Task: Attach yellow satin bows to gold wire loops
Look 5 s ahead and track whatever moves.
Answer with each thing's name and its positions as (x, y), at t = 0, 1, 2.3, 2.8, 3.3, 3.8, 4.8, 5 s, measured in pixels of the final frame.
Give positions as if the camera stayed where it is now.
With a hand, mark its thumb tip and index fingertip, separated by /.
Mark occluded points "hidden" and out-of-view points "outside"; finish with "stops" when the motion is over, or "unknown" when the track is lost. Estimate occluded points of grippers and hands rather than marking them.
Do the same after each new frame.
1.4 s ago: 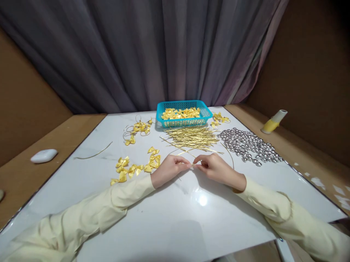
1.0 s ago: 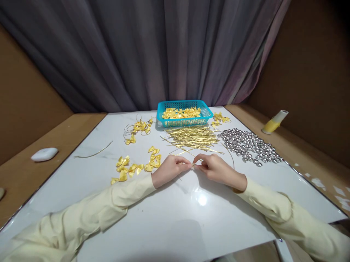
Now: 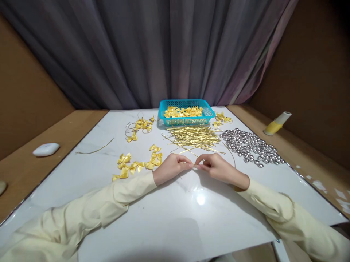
right hand: (198, 167)/(196, 169) (197, 167)/(198, 170) (198, 166)/(198, 169) (199, 164)/(198, 166) (199, 163)/(197, 166) (200, 163)/(196, 164) stops

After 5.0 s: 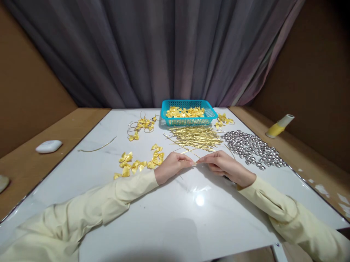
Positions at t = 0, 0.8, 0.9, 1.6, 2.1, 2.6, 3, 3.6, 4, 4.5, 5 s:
left hand: (196, 164)/(196, 166) (196, 162)/(196, 165) (196, 163)/(196, 165) (196, 163)/(196, 166) (196, 163)/(197, 166) (197, 163)/(197, 170) (196, 161)/(199, 164) (196, 163)/(198, 167) (194, 165)/(199, 164) (194, 166)/(199, 160) (196, 166)/(200, 160)
right hand: (202, 161)/(198, 164) (203, 160)/(213, 166) (202, 160)/(216, 166) (201, 160)/(203, 165) (195, 162)/(194, 167) (200, 163)/(196, 168) (202, 160)/(198, 165) (201, 162)/(196, 165) (200, 160)/(196, 158) (195, 162)/(198, 160) (198, 166)/(197, 163)

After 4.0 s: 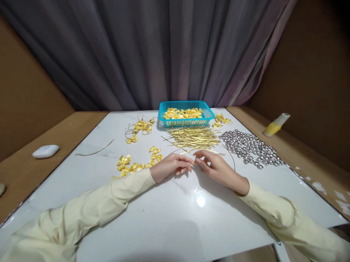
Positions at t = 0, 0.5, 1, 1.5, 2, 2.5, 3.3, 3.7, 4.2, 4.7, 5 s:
right hand: (198, 161)/(193, 159) (192, 163)/(195, 161) (196, 167)/(194, 164) (195, 166)/(195, 166) (197, 162)/(200, 169) (195, 164)/(200, 168) (196, 161)/(198, 164) (196, 164)/(196, 164) (196, 164)/(195, 164) (202, 164)/(194, 167) (202, 164)/(194, 168)

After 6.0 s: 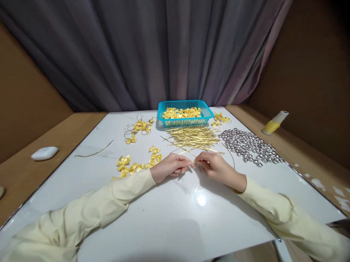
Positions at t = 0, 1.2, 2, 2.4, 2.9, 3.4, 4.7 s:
thin gold wire: (194, 162) (195, 161) (190, 168) (190, 166) (190, 169) (191, 164) (196, 159)
right hand: (202, 162)/(196, 167) (200, 158)/(197, 161) (206, 149)/(203, 142) (195, 169)/(191, 165) (201, 166)/(194, 171) (203, 162)/(193, 166) (199, 159)/(203, 165)

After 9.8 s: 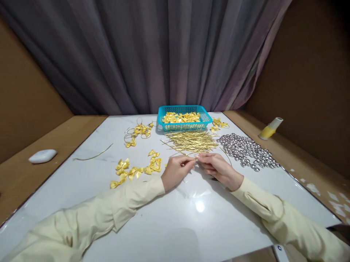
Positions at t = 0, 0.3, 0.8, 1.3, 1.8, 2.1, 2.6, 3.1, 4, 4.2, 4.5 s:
thin gold wire: (196, 159) (195, 159) (195, 160) (196, 162) (196, 166) (197, 168) (200, 164) (199, 165) (198, 167) (198, 167) (200, 165)
left hand: (194, 162)/(197, 164) (194, 162)/(196, 166) (195, 163)/(197, 166) (199, 164)/(197, 171) (199, 169)/(199, 173) (201, 172)/(198, 179) (200, 169)/(201, 169) (199, 167)/(200, 170) (199, 167)/(198, 175) (199, 167)/(200, 172) (199, 167)/(202, 171)
right hand: (196, 158)/(201, 161) (196, 159)/(201, 162) (195, 160)/(195, 160) (196, 161)/(196, 162) (197, 166)/(196, 165) (196, 167)/(199, 168) (202, 162)/(204, 162) (201, 162)/(196, 155) (199, 168)/(202, 170) (199, 165)/(203, 169) (200, 162)/(205, 166)

